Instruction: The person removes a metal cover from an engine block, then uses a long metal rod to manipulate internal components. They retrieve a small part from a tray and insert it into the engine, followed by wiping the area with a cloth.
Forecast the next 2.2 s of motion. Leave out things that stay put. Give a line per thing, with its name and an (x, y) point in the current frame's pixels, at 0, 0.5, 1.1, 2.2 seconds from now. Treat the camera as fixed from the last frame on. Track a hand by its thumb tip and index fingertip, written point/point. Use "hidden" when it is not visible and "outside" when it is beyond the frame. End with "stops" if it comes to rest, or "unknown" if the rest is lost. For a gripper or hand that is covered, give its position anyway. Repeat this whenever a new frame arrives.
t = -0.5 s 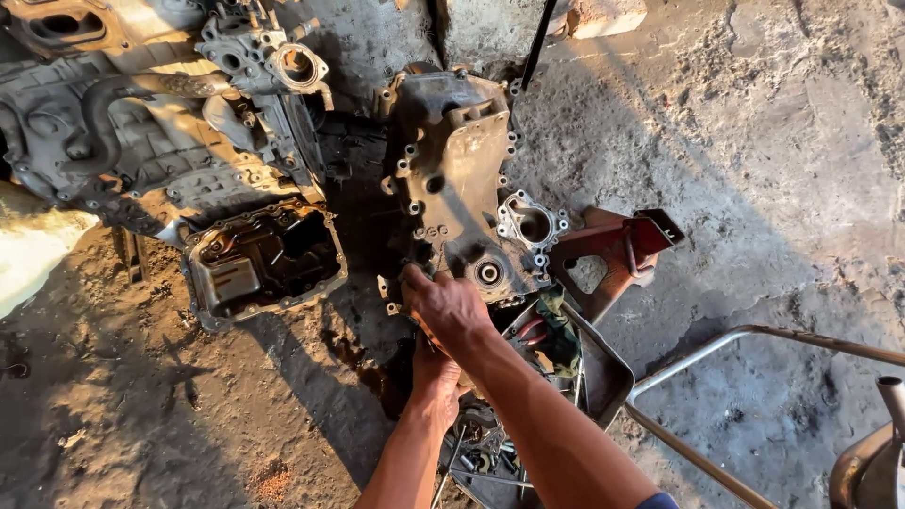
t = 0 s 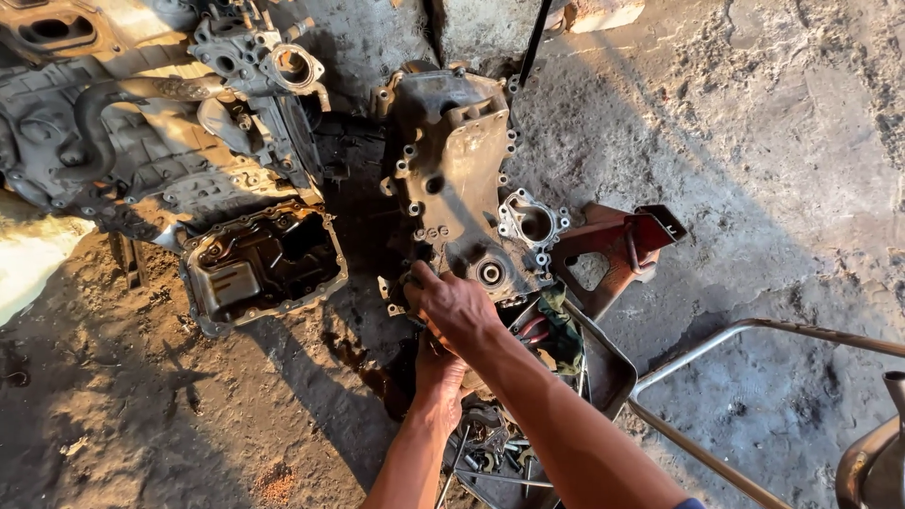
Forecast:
left hand: (434, 325)/(459, 319) (443, 322)/(463, 323) (460, 331)/(463, 332) (497, 361)/(455, 341)
right hand: (458, 295)/(417, 297) (455, 303)/(417, 302) (450, 302)/(423, 303) (428, 307)/(411, 291)

